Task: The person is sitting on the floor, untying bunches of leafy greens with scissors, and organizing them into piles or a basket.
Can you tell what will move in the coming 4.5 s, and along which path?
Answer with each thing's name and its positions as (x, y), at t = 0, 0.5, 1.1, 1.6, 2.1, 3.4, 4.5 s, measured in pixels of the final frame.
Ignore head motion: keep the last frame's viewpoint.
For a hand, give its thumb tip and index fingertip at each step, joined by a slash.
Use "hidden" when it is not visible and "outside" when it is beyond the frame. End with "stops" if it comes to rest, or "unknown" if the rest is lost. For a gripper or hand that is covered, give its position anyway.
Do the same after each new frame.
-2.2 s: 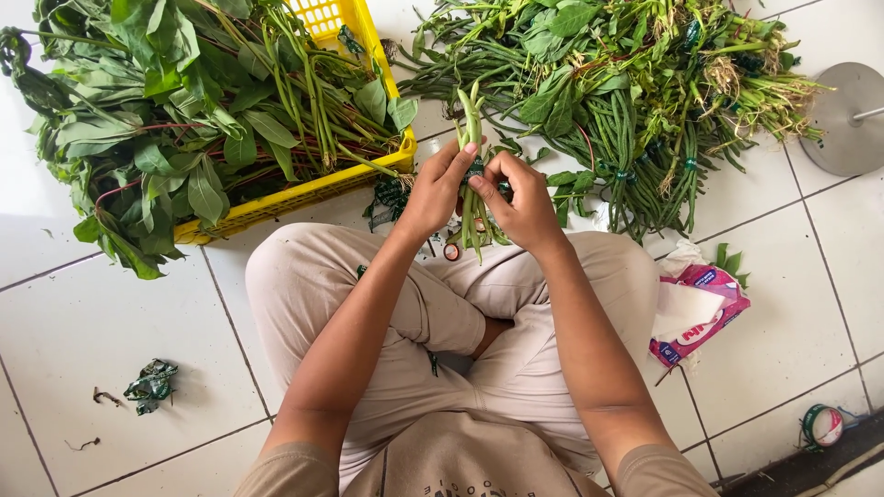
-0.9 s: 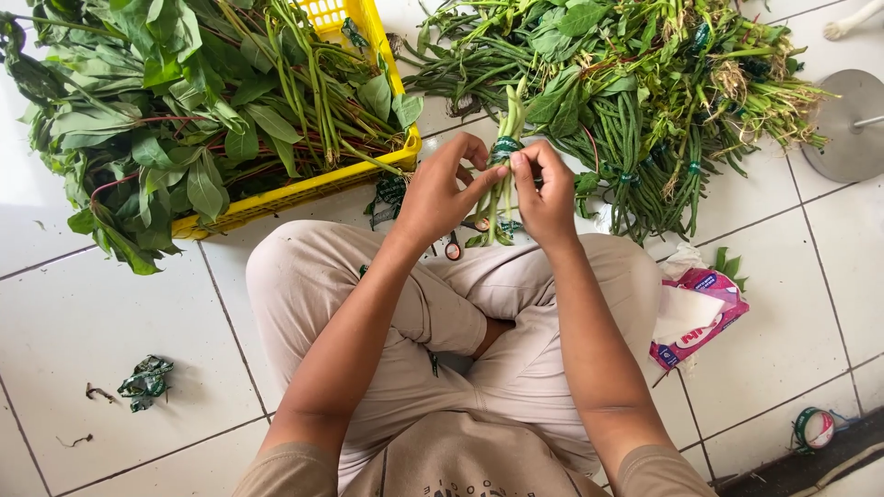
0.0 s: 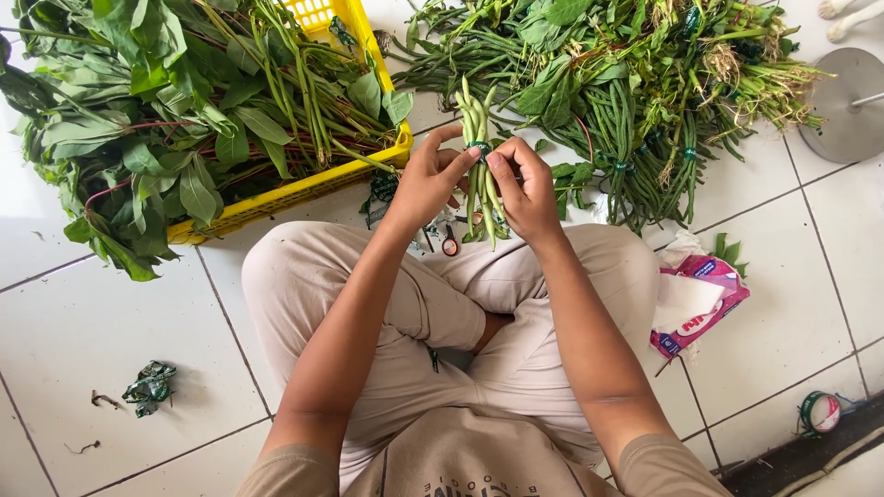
small bunch of pale green beans: (479, 157) (476, 160) (471, 174) (481, 165) (471, 155) (480, 162) (478, 225)
strip of green printed tape: (479, 149) (480, 160) (471, 166) (508, 162) (514, 160) (529, 150) (494, 197)
left hand: (476, 152)/(461, 137) (474, 159)/(463, 149) (484, 163)/(480, 178) (492, 180)/(496, 157) (487, 167)/(492, 149) (468, 153)/(481, 160) (473, 251)/(478, 222)
right hand: (495, 151)/(492, 174) (470, 169)/(492, 170) (485, 159)/(488, 187) (514, 143)/(519, 170) (526, 136)/(526, 160) (499, 149)/(529, 152) (502, 186)/(501, 181)

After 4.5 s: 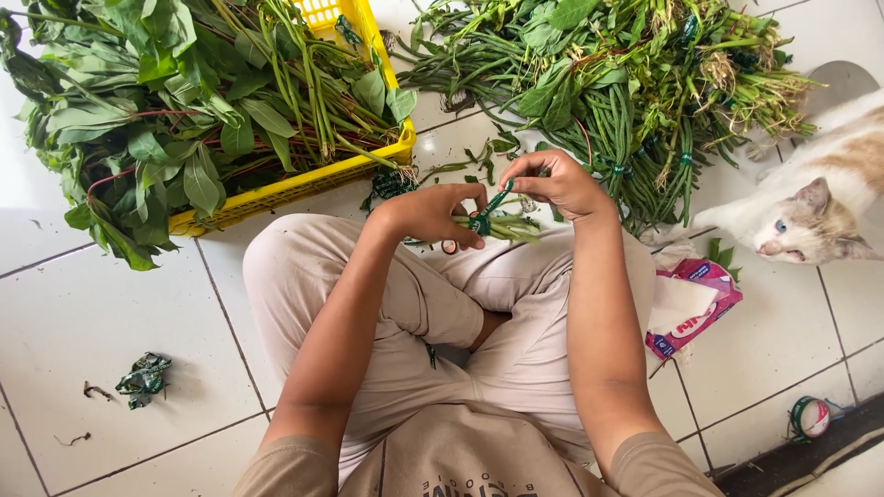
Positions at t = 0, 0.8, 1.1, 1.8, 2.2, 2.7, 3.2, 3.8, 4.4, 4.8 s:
small bunch of pale green beans: (483, 224) (463, 136) (472, 142) (381, 145) (225, 271) (282, 280) (381, 195) (434, 120) (458, 149) (470, 151)
strip of green printed tape: (500, 196) (498, 148) (506, 157) (437, 172) (285, 279) (356, 254) (447, 216) (532, 134) (518, 150) (535, 130)
left hand: (478, 249)/(483, 220) (477, 150)/(461, 125) (492, 168)/(474, 125) (383, 150)/(384, 126) (239, 271)/(247, 257) (263, 265)/(290, 242) (395, 210)/(392, 182) (418, 133)/(449, 106) (458, 165)/(462, 131) (464, 166)/(475, 141)
right hand: (508, 186)/(508, 181) (525, 152)/(525, 155) (531, 136)/(519, 146) (408, 165)/(413, 161) (252, 291)/(265, 292) (343, 258)/(352, 261) (463, 177)/(463, 188) (494, 150)/(494, 147) (469, 162)/(472, 166) (498, 159)/(494, 169)

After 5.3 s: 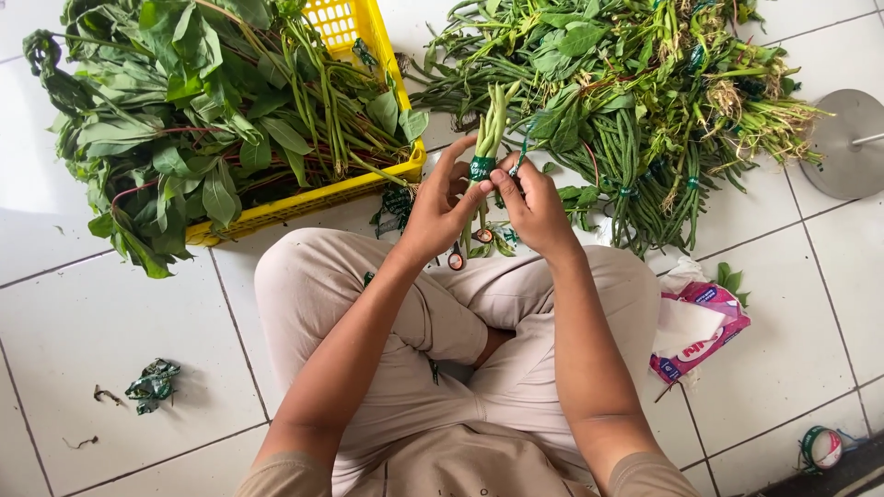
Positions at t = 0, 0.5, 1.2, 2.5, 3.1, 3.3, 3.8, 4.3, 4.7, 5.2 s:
small bunch of pale green beans: (483, 167) (486, 174) (468, 157) (473, 177) (405, 146) (335, 142) (455, 160) (451, 174) (441, 171) (435, 167)
strip of green printed tape: (521, 156) (551, 152) (535, 171) (538, 193) (532, 190) (630, 178) (531, 188) (506, 172) (501, 162) (489, 163)
left hand: (485, 185)/(476, 137) (475, 183)/(485, 159) (463, 172)/(473, 141) (481, 191)/(486, 173) (403, 153)/(430, 156) (308, 136)/(353, 136) (451, 172)/(462, 155) (495, 197)/(467, 168) (483, 186)/(457, 166) (484, 185)/(452, 162)
right hand: (501, 174)/(494, 189) (502, 176)/(504, 196) (567, 156)/(506, 189) (478, 191)/(486, 215) (534, 162)/(528, 179) (652, 141)/(637, 152) (492, 179)/(496, 171) (497, 169)/(509, 142) (500, 168)/(506, 129) (483, 186)/(504, 136)

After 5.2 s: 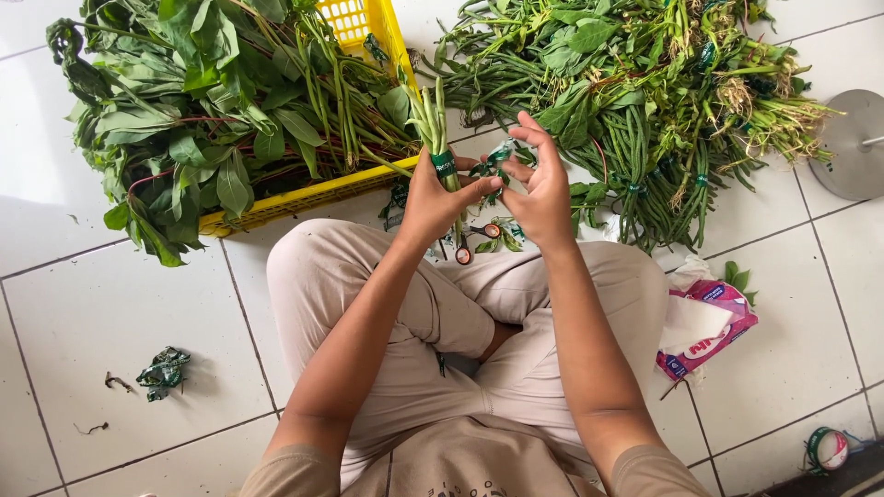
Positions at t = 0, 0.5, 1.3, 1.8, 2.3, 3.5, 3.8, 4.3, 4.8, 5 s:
small bunch of pale green beans: (442, 163) (430, 160) (397, 149) (421, 166) (427, 169) (449, 176) (463, 187) (428, 168) (437, 173) (439, 176)
strip of green printed tape: (496, 160) (488, 163) (455, 144) (484, 168) (479, 173) (485, 168) (494, 186) (489, 165) (481, 181) (480, 161)
left hand: (491, 181)/(459, 159) (473, 173)/(442, 160) (444, 151)/(419, 143) (458, 164)/(437, 158) (472, 173)/(446, 153) (501, 186)/(474, 163) (496, 190)/(480, 179) (457, 164)/(451, 156) (466, 173)/(458, 149) (475, 176)/(448, 131)
right hand: (490, 182)/(512, 132) (477, 192)/(492, 138) (502, 252)/(484, 168) (520, 159)/(494, 149) (488, 172)/(482, 166) (512, 170)/(493, 149) (493, 180)/(496, 166) (495, 176)/(512, 135) (487, 174)/(488, 163) (485, 176)/(492, 149)

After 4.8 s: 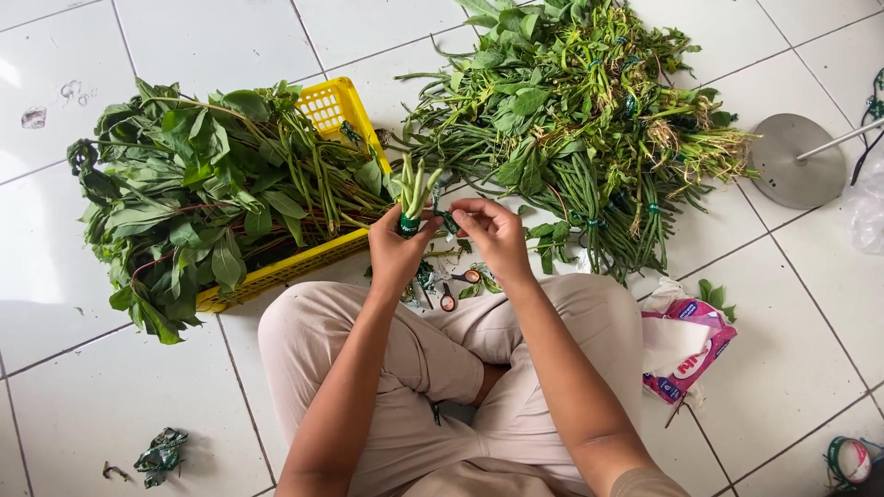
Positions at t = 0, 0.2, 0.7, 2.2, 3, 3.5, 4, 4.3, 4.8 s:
small bunch of pale green beans: (410, 221) (412, 222) (412, 222) (371, 188) (382, 194) (379, 193) (378, 192) (376, 192) (386, 196)
strip of green printed tape: (449, 222) (445, 206) (454, 220) (451, 246) (440, 262) (423, 269) hidden hidden hidden
left hand: (435, 218)/(426, 199) (442, 218)/(415, 185) (436, 218)/(418, 191) (386, 186)/(373, 183) (391, 192)/(382, 186) (391, 191)/(382, 185) (389, 191)/(380, 186) (386, 190)/(377, 185) (392, 193)/(389, 188)
right hand: (452, 216)/(453, 207) (449, 217)/(453, 195) (447, 239)/(453, 196) (452, 249)/(436, 233) (431, 254)/(423, 234) (434, 262)/(412, 229) (428, 264)/(415, 236) (434, 254)/(432, 245) (449, 295)/(463, 259)

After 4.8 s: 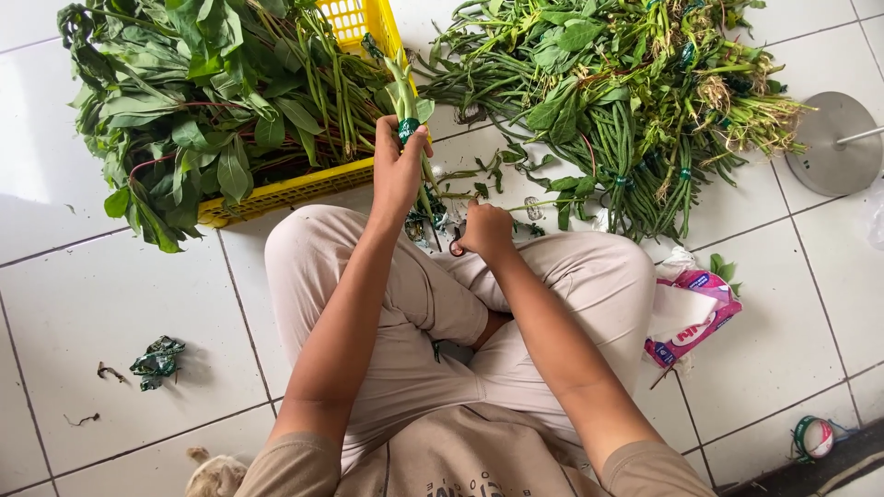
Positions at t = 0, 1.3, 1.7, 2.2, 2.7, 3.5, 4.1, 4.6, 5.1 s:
small bunch of pale green beans: (409, 130) (427, 171) (432, 199) (402, 215) (388, 236) (310, 81) (315, 114) (306, 111) (300, 107)
black and orange scissors: (457, 237) (466, 297) (459, 329) (435, 361) (420, 380) (356, 170) (328, 155) (325, 154) (330, 163)
left hand: (416, 128)/(413, 121) (425, 164)/(416, 133) (407, 189)/(444, 184) (372, 209)/(413, 201) (366, 229)/(389, 235) (302, 73)/(314, 62) (294, 97)/(324, 103) (284, 96)/(307, 71) (278, 92)/(307, 83)
right hand: (458, 247)/(476, 211) (457, 271)/(462, 273) (448, 302)/(457, 298) (428, 330)/(437, 320) (408, 357)/(430, 324) (379, 181)/(384, 181) (334, 179)/(352, 183) (338, 175)/(355, 182) (341, 188)/(360, 189)

